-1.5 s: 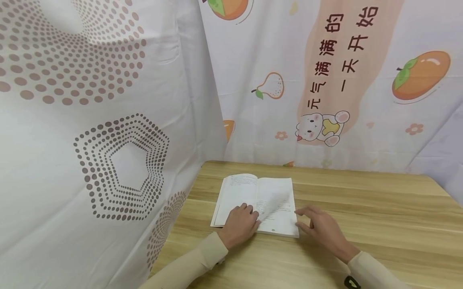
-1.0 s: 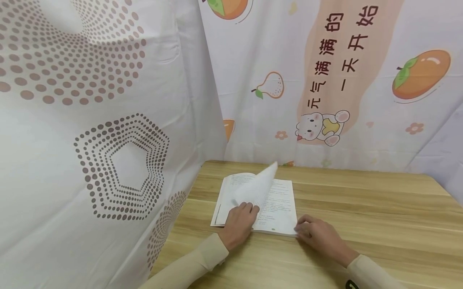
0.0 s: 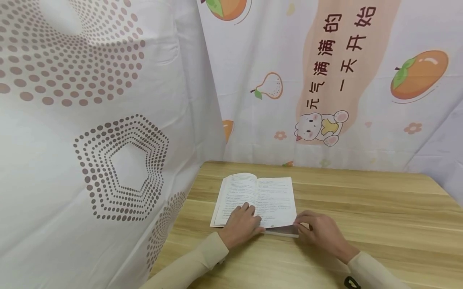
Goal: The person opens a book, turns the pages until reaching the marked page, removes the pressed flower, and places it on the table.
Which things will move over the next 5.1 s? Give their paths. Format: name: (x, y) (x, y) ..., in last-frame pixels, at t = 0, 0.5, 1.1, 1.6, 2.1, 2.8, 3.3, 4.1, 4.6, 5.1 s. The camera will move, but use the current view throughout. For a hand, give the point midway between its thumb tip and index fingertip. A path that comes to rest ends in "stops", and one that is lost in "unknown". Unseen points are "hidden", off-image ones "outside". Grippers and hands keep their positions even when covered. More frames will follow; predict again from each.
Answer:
left hand: (259, 230) (256, 217) (254, 222) (262, 229) (259, 224) (252, 223) (258, 229) (259, 228) (257, 225) (255, 219)

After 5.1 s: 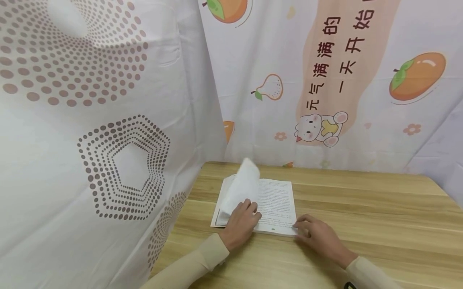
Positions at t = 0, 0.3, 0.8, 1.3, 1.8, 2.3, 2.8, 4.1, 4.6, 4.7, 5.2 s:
left hand: (255, 219) (254, 225) (260, 232) (258, 225) (254, 219) (258, 229) (259, 230) (250, 223) (259, 232) (259, 232) (256, 225)
right hand: (295, 235) (297, 236) (296, 234) (295, 223) (294, 235) (295, 234) (296, 233) (297, 235) (296, 234) (296, 233) (296, 222)

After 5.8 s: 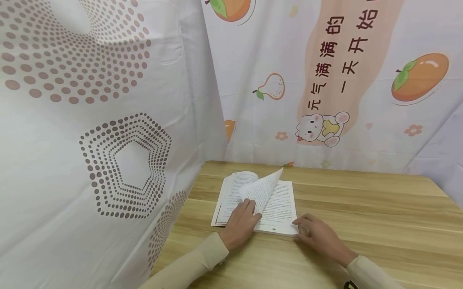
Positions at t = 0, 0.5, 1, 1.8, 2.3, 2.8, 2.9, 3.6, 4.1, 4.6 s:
left hand: (255, 218) (254, 223) (260, 231) (255, 217) (252, 222) (259, 231) (259, 231) (255, 221) (254, 223) (258, 228)
right hand: (294, 232) (296, 234) (296, 233) (296, 223) (297, 235) (296, 233) (295, 234) (297, 218) (296, 232) (296, 233)

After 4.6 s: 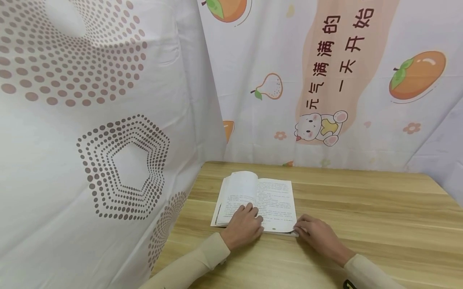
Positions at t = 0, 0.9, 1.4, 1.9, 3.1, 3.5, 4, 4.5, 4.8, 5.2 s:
left hand: (257, 228) (259, 227) (255, 216) (253, 224) (256, 219) (255, 212) (256, 225) (261, 233) (263, 230) (263, 229)

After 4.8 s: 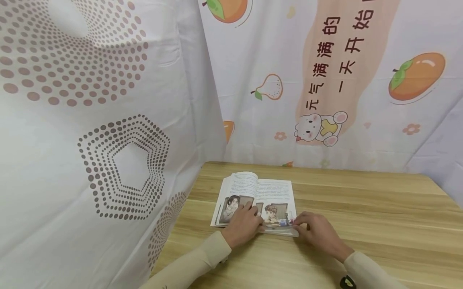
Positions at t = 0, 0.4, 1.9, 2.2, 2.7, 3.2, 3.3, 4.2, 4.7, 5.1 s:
left hand: (263, 230) (263, 229) (256, 225) (261, 231) (260, 226) (258, 214) (258, 214) (264, 224) (261, 216) (257, 218)

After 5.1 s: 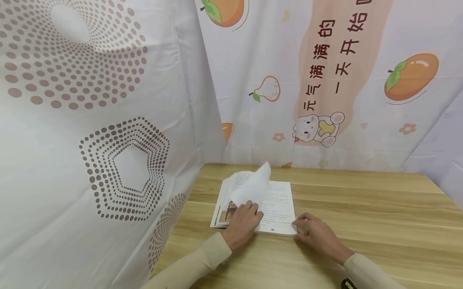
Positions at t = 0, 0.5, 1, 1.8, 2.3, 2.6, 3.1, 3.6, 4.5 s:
left hand: (256, 218) (258, 228) (261, 231) (256, 214) (257, 225) (261, 231) (261, 229) (256, 215) (258, 228)

